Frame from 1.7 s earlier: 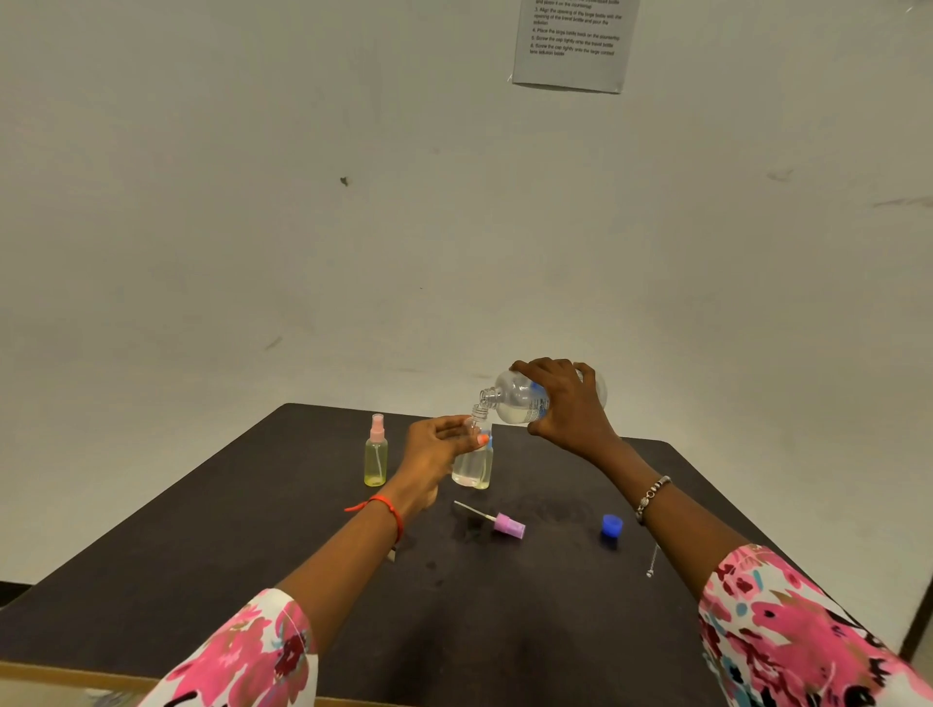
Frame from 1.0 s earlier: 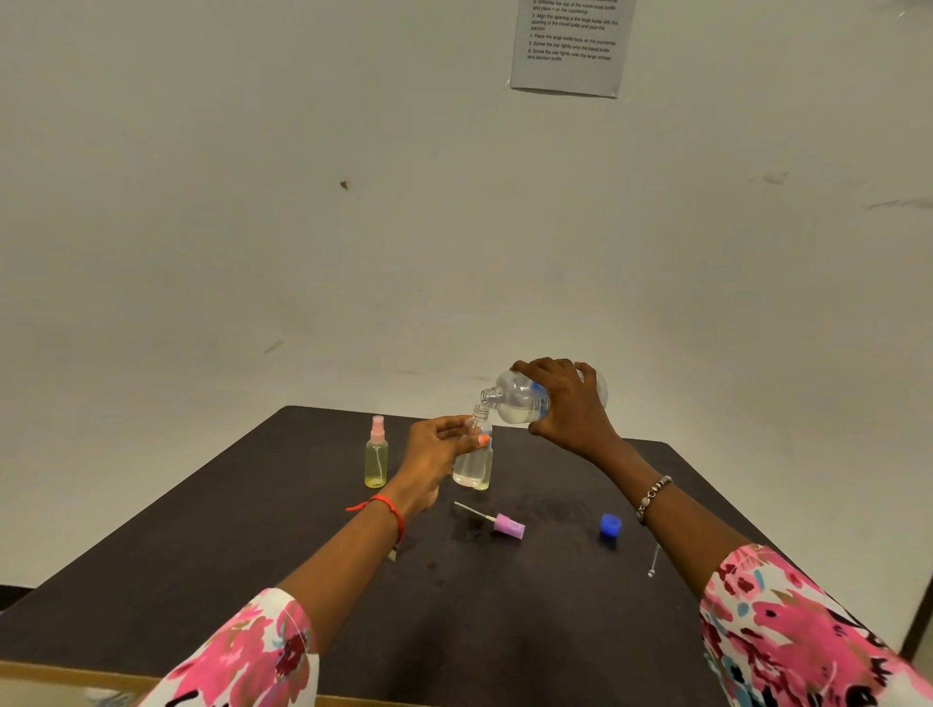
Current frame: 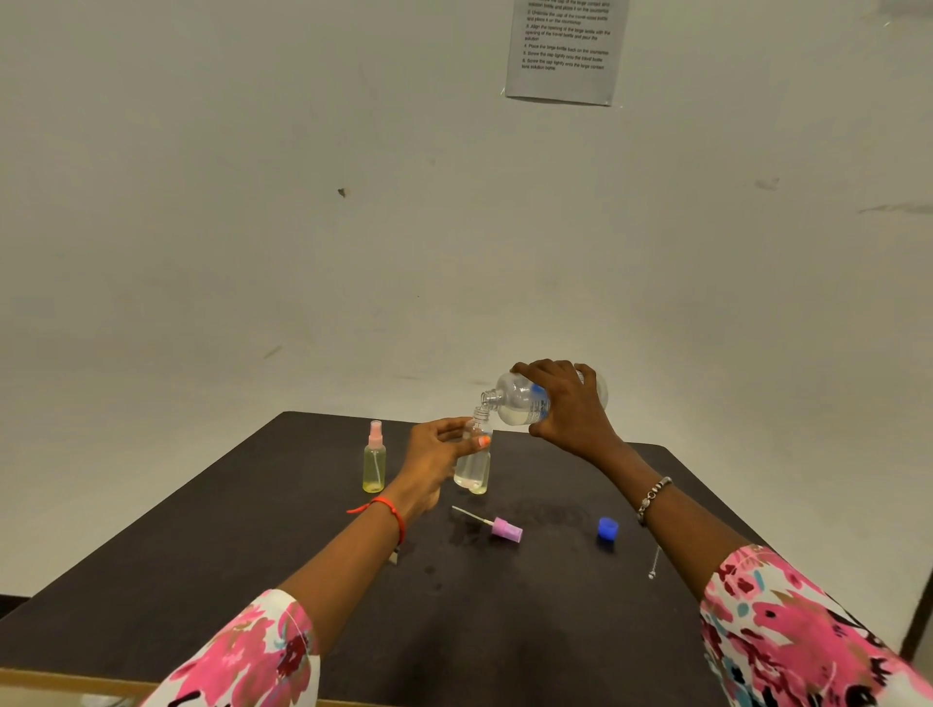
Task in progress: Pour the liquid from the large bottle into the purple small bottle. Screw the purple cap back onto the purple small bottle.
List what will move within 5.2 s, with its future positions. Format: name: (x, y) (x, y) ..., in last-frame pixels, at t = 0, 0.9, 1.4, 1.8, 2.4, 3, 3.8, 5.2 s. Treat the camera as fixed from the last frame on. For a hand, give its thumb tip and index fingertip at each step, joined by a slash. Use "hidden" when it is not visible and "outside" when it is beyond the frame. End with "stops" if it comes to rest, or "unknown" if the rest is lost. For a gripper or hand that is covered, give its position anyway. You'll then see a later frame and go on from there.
large clear bottle with blue label: (539, 396) (540, 399) (541, 400) (542, 400) (542, 399) (542, 403) (554, 446) (551, 467)
small clear spray bottle: (472, 448) (473, 450) (474, 451) (474, 451) (474, 450) (475, 453) (475, 471) (467, 469)
purple spray cap with tube: (504, 531) (504, 531) (504, 531) (504, 531) (504, 531) (504, 531) (504, 531) (532, 405)
left hand: (488, 442)/(475, 422) (488, 445)/(475, 425) (490, 447)/(477, 427) (490, 447)/(479, 426) (490, 445)/(476, 425) (490, 447)/(475, 426) (486, 465)/(476, 446) (479, 465)/(466, 447)
right hand: (525, 424)/(517, 371) (526, 427)/(517, 373) (529, 428)/(518, 374) (529, 429)/(519, 375) (529, 427)/(517, 372) (528, 430)/(520, 374) (535, 449)/(557, 419) (531, 409)/(524, 408)

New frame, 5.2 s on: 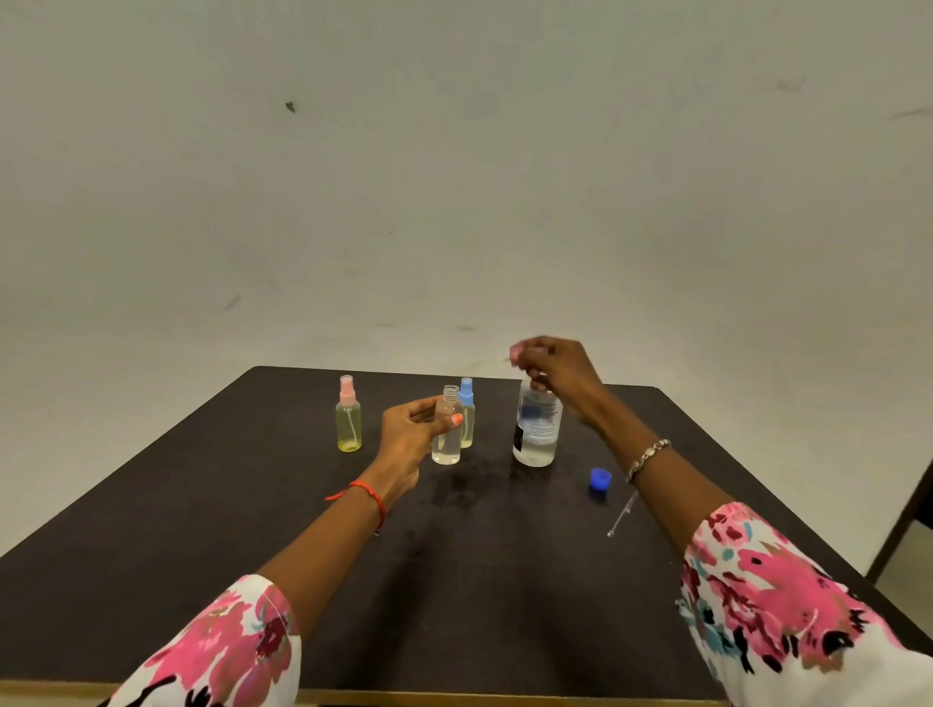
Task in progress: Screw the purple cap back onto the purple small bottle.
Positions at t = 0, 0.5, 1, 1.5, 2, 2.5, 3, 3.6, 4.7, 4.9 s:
small clear spray bottle: (448, 427) (461, 425) (474, 429) (464, 427) (465, 428) (462, 431) (449, 436) (420, 418) (405, 408) (409, 406)
purple spray cap with tube: (519, 354) (526, 338) (482, 372) (471, 375) (470, 374) (466, 375) (459, 379) (426, 382) (410, 375) (411, 376)
left hand: (460, 422)/(446, 402) (478, 422)/(464, 398) (489, 420)/(476, 396) (480, 411)/(466, 392) (481, 412)/(469, 393) (476, 416)/(465, 395) (467, 424)/(454, 399) (436, 443)/(394, 407) (370, 434)/(332, 413) (373, 429)/(357, 412)
right hand: (518, 358)/(510, 358) (508, 340)/(506, 346) (469, 387)/(488, 386) (466, 367)/(474, 370) (480, 383)/(467, 357) (461, 391)/(455, 365) (440, 396)/(454, 379) (411, 401)/(422, 389) (397, 371)/(415, 350) (388, 377)/(399, 362)

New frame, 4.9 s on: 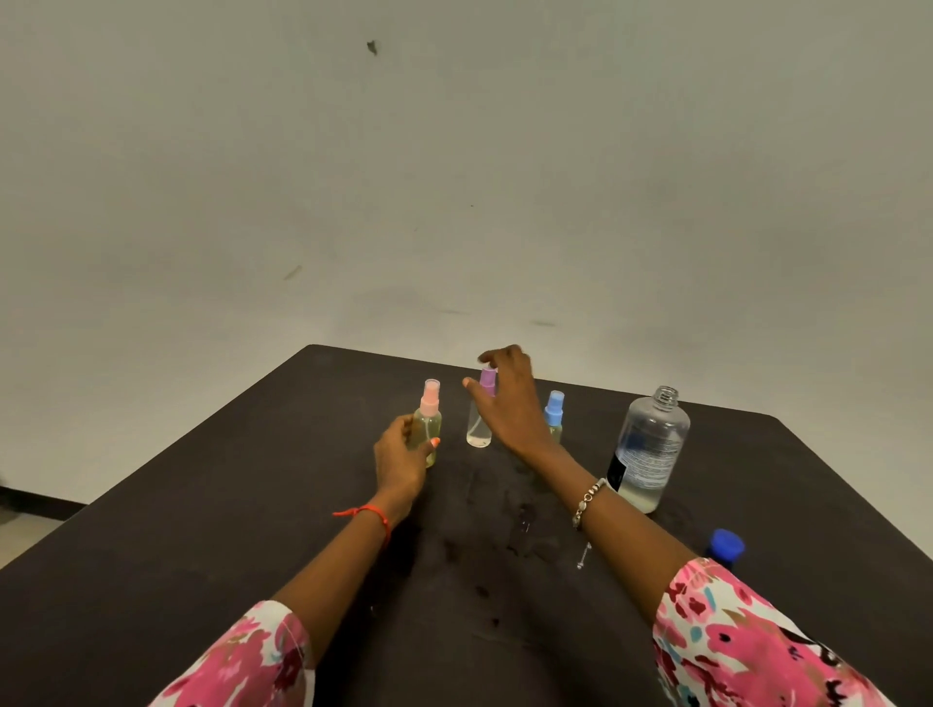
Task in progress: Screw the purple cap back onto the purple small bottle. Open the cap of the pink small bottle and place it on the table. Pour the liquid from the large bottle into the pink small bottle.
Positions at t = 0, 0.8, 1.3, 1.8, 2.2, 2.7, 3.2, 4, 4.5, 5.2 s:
large clear bottle with blue label: (649, 450) (649, 450) (649, 450) (649, 450) (649, 450) (649, 450) (649, 450) (645, 456) (651, 378) (667, 365)
small yellowish spray bottle: (427, 436) (506, 465) (534, 487) (521, 487) (497, 496) (470, 469) (498, 478) (518, 464) (563, 446) (573, 438)
pink spray cap with tube: (430, 395) (526, 408) (573, 431) (566, 449) (580, 430) (569, 535) (578, 545) stops
left hand: (439, 441)/(420, 416) (517, 461)/(512, 426) (541, 482)/(537, 446) (530, 487)/(525, 452) (495, 496)/(490, 468) (478, 469)/(466, 448) (505, 478)/(492, 453) (528, 468)/(512, 440) (574, 448)/(551, 413) (586, 438)/(557, 397)
right hand: (463, 382)/(477, 364) (512, 426)/(513, 423) (541, 445)/(550, 439) (537, 441)/(554, 447) (568, 441)/(557, 420) (557, 546)/(555, 511) (576, 489)/(582, 488) (614, 450)/(655, 419) (624, 419)/(644, 338) (638, 399)/(635, 319)

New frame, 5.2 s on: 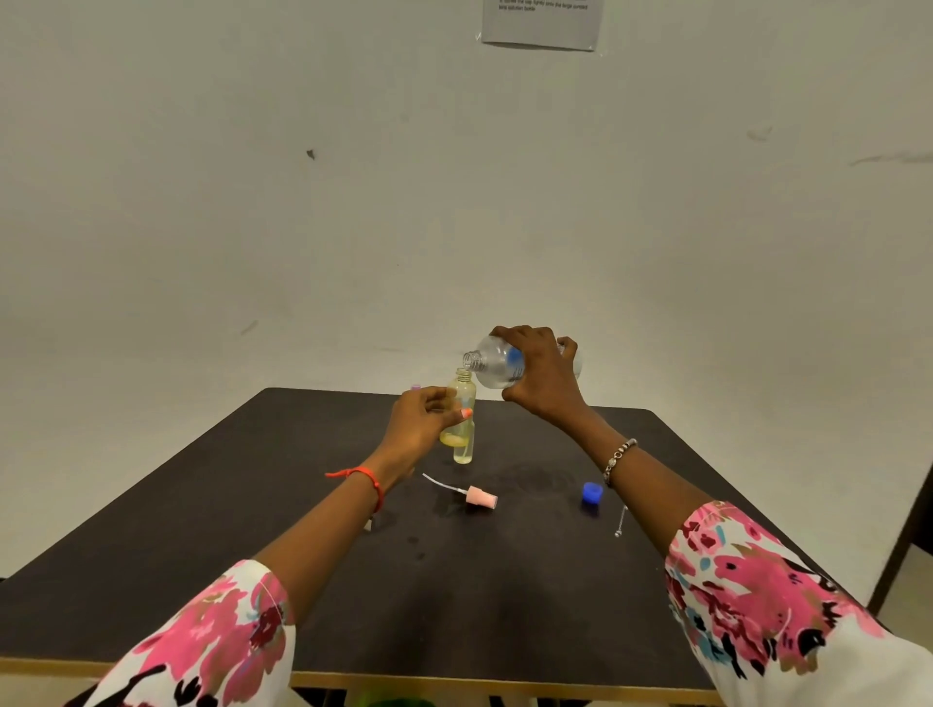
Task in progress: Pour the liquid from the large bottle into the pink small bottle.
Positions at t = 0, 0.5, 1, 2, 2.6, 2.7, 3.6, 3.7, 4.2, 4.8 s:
left hand: (467, 412)/(452, 391) (467, 417)/(450, 394) (469, 419)/(450, 398) (467, 427)/(453, 405) (466, 430)/(453, 408) stops

